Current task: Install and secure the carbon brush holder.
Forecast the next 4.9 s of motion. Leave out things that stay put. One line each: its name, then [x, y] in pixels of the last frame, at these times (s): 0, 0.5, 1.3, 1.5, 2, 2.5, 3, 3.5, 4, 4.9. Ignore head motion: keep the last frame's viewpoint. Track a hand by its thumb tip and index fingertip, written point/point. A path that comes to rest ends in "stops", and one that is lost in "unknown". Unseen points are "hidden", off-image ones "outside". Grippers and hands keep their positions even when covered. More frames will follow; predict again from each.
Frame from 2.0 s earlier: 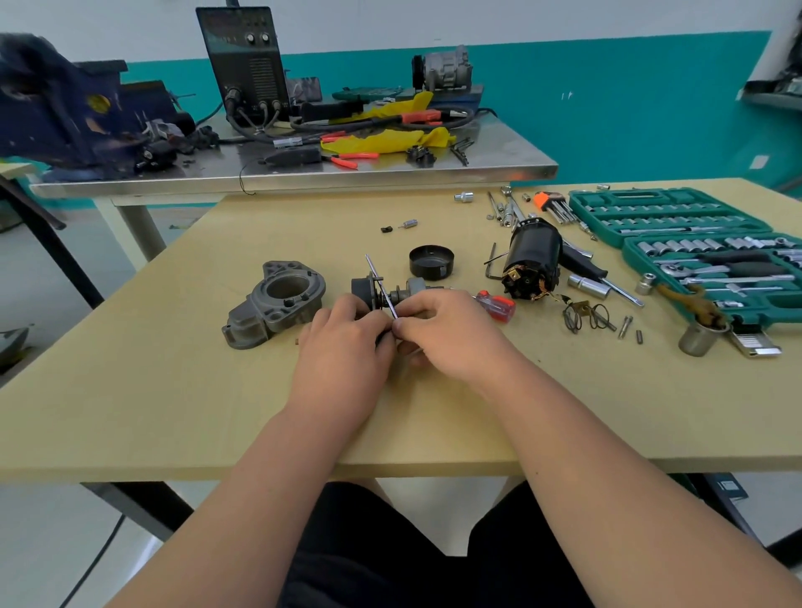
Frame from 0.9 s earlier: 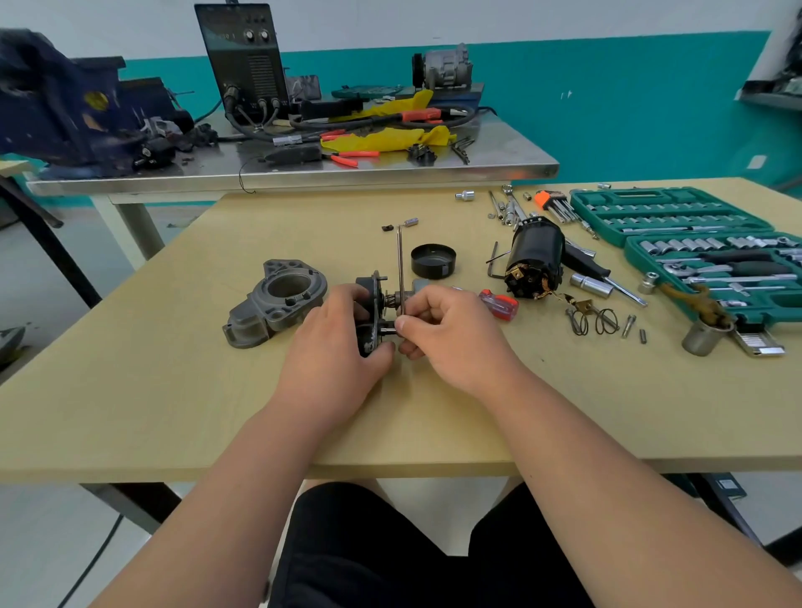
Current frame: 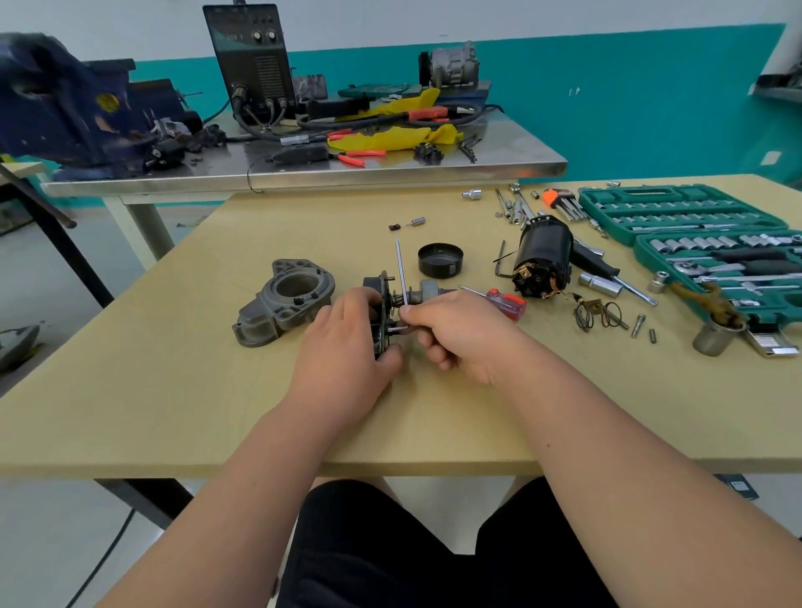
starter drive and solenoid assembly: [387, 308] [387, 309] [389, 309] [388, 311] [358, 294] [361, 303] stops
silver hex key: [403, 282] [398, 282] [405, 294] [439, 285] [506, 310] [473, 334] stops
stubby red and clear screwdriver: [504, 302] [504, 302] [504, 302] [504, 302] [504, 302] [493, 272] [430, 327] [419, 300] stops
left hand: [397, 340]/[376, 296] [392, 339]/[374, 298] [387, 338]/[368, 296] [399, 367]/[376, 302] [370, 310]/[353, 313] [341, 306]/[349, 307] [340, 306]/[353, 308] [340, 310]/[353, 310] stops
right hand: [397, 310]/[405, 328] [396, 308]/[401, 339] [394, 310]/[403, 333] [423, 301]/[442, 338] [482, 313]/[499, 340] [495, 276]/[507, 272] [422, 338]/[415, 342] [415, 306]/[401, 303] stops

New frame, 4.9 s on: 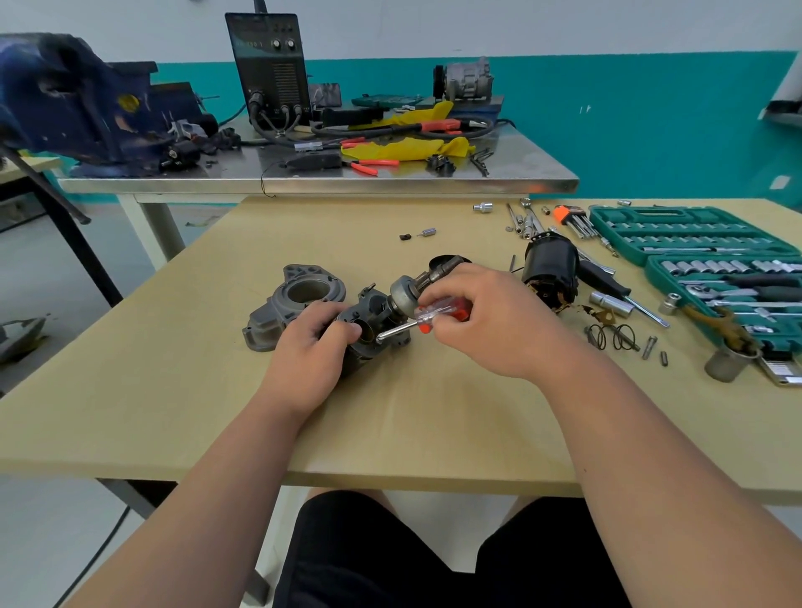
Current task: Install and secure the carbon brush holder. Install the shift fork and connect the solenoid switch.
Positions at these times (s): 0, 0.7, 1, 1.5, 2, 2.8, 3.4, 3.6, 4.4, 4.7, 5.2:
starter drive and solenoid assembly: [375, 318] [377, 321] [377, 321] [373, 318] [374, 320] [372, 318] [372, 321] [375, 324] [373, 325] [384, 318] [425, 313]
stubby red and clear screwdriver: [436, 313] [421, 311] [419, 328] [425, 309] [414, 320] [413, 323] [410, 317] [400, 331] [410, 325] [513, 339] [516, 342]
left hand: [357, 318]/[370, 316] [357, 327]/[377, 322] [358, 329]/[375, 323] [353, 321]/[374, 317] [357, 326]/[373, 320] [356, 324]/[371, 318] [355, 326]/[370, 321] [359, 329]/[371, 325] [360, 310]/[358, 332] [368, 319]/[374, 328] [470, 324]/[409, 318]
right hand: [430, 315]/[409, 310] [413, 301]/[406, 296] [404, 290]/[428, 318] [413, 304]/[410, 297] [405, 281]/[414, 303] [394, 289]/[411, 290] [397, 288]/[398, 299] [396, 291]/[381, 298] [418, 276]/[403, 280] [500, 336]/[494, 323] [594, 310]/[590, 309]

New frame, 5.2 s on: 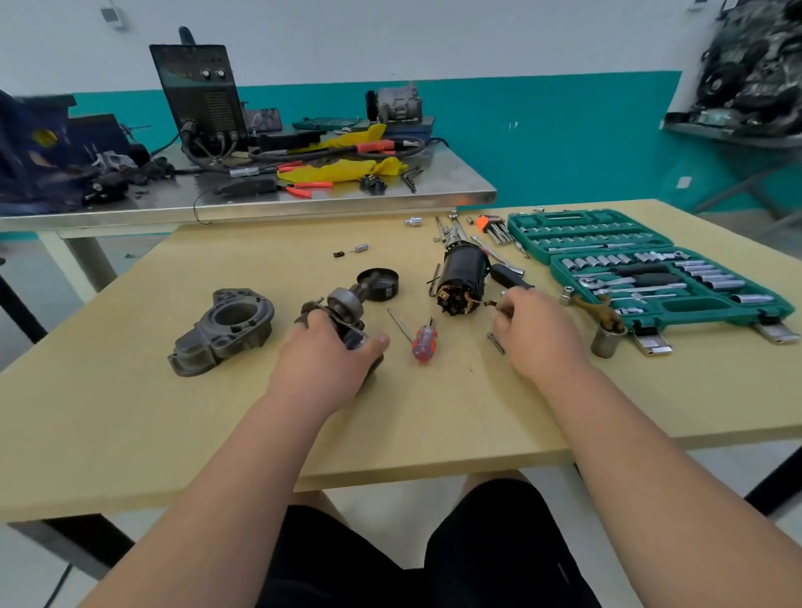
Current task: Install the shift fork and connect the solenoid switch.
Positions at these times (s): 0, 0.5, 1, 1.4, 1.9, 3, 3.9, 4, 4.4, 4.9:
starter drive and solenoid assembly: [341, 323] [359, 325] [359, 325] [359, 325] [359, 325] [359, 325] [349, 310] [343, 319] [337, 332] [346, 331]
brown shift fork with metal plunger: [604, 321] [613, 332] [550, 224] [448, 317] [434, 331] [439, 278] [414, 278] [399, 277] [361, 284] [368, 293]
coil spring: hidden hidden hidden hidden hidden [427, 329] [420, 323] [417, 326] [378, 320] [385, 325]
left hand: [385, 330]/[333, 330] [628, 328]/[628, 276] [583, 213]/[579, 213] [471, 281]/[473, 292] [473, 286]/[457, 311] [433, 242]/[437, 278] [346, 259]/[324, 268] [332, 267]/[308, 273] [300, 285]/[291, 286] [329, 280]/[311, 280]

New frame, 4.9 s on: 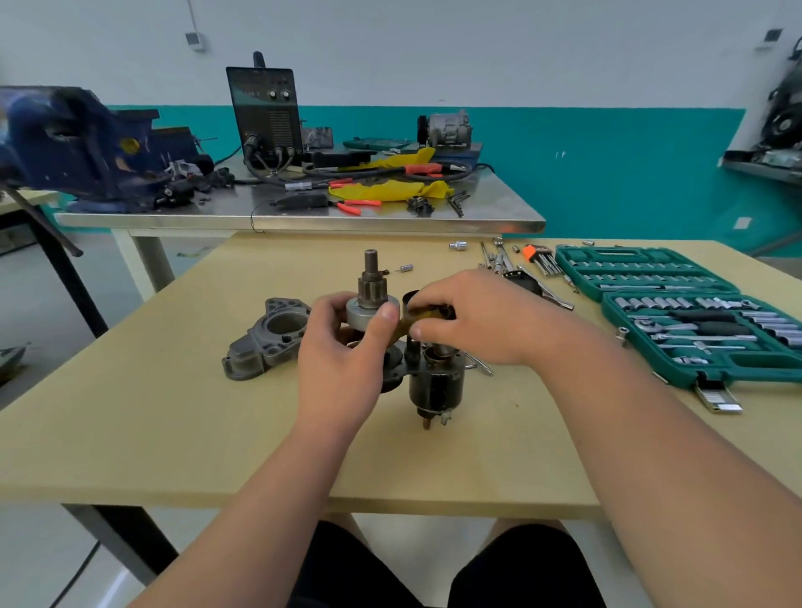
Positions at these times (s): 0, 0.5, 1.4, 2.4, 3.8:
brown shift fork with metal plunger: [420, 317] [394, 335] [389, 329] [399, 330] [429, 347]
coil spring: [439, 352] hidden hidden hidden [448, 366]
left hand: [390, 303]/[370, 301] [352, 305]/[356, 316] [362, 299]/[361, 308] [380, 306]/[369, 307] [401, 304]/[381, 306]
right hand: [407, 320]/[401, 321] [396, 320]/[396, 324] [383, 308]/[393, 316] [390, 302]/[403, 315] [415, 386]/[431, 334]

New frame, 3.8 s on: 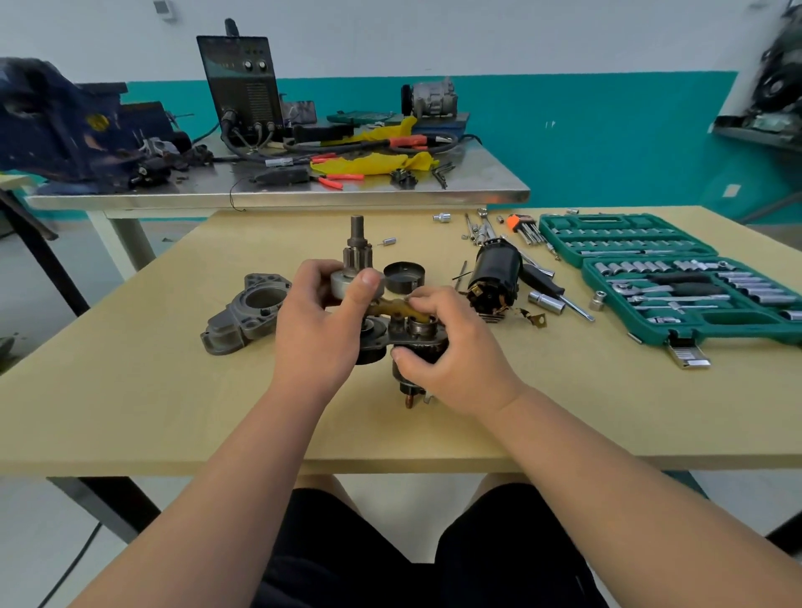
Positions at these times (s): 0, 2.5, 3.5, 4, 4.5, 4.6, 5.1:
starter drive and solenoid assembly: [386, 328] [491, 261] [458, 312] [442, 327] [437, 329] stops
brown shift fork with metal plunger: [403, 312] [514, 243] [477, 301] [471, 304] [466, 308] stops
coil spring: [422, 330] [535, 265] [480, 315] [474, 320] stops
left hand: [371, 268]/[353, 272] [471, 330]/[456, 335] [459, 288]/[454, 301] [454, 313]/[450, 289] [454, 316]/[449, 298] [453, 319]/[447, 299] [451, 310]/[443, 297]
right hand: [390, 350]/[405, 299] [496, 273]/[525, 243] [443, 321]/[470, 290] [443, 332]/[465, 298] [442, 338]/[462, 305] [440, 340]/[460, 307] [441, 340]/[455, 299]

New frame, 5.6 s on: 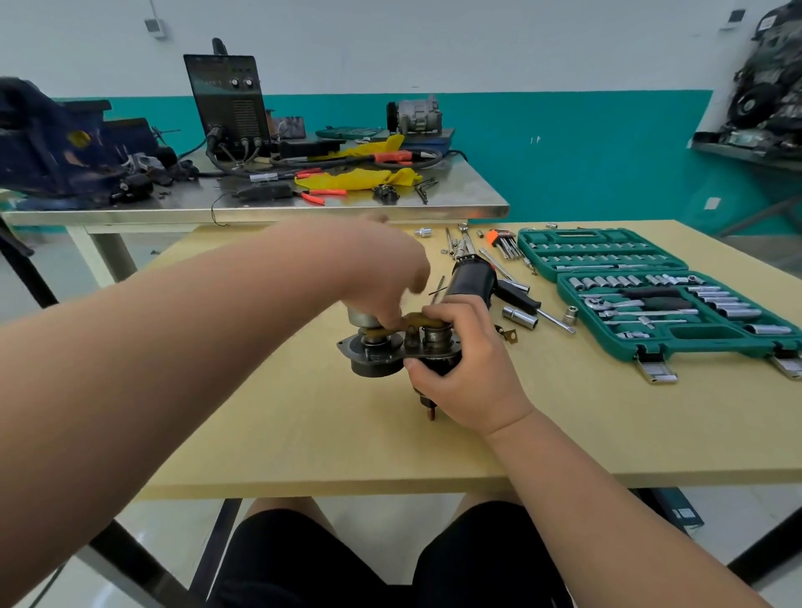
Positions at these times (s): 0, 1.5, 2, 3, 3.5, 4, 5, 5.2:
starter drive and solenoid assembly: [399, 347] [313, 311] [310, 309] [349, 330] [341, 349] [344, 331] [327, 340] [312, 345]
brown shift fork with metal plunger: [420, 323] [336, 298] [329, 290] hidden hidden hidden hidden hidden
coil spring: [436, 337] [346, 311] [339, 303] hidden hidden hidden hidden hidden
black cylindrical motor housing: [471, 281] [471, 281] [471, 281] [471, 281] [471, 281] [453, 274] [386, 250] [354, 257]
left hand: [404, 312]/[420, 287] [322, 299]/[307, 269] [301, 290]/[300, 281] [346, 372]/[339, 283] [337, 382]/[319, 310] [340, 350]/[336, 291] [310, 364]/[306, 282] [317, 380]/[300, 283]
right hand: [409, 355]/[423, 310] [436, 245]/[423, 253] [349, 282]/[354, 249] [354, 304]/[334, 348] [358, 309]/[349, 352] [416, 246]/[424, 245] [370, 283]/[404, 222] [335, 313]/[376, 234]

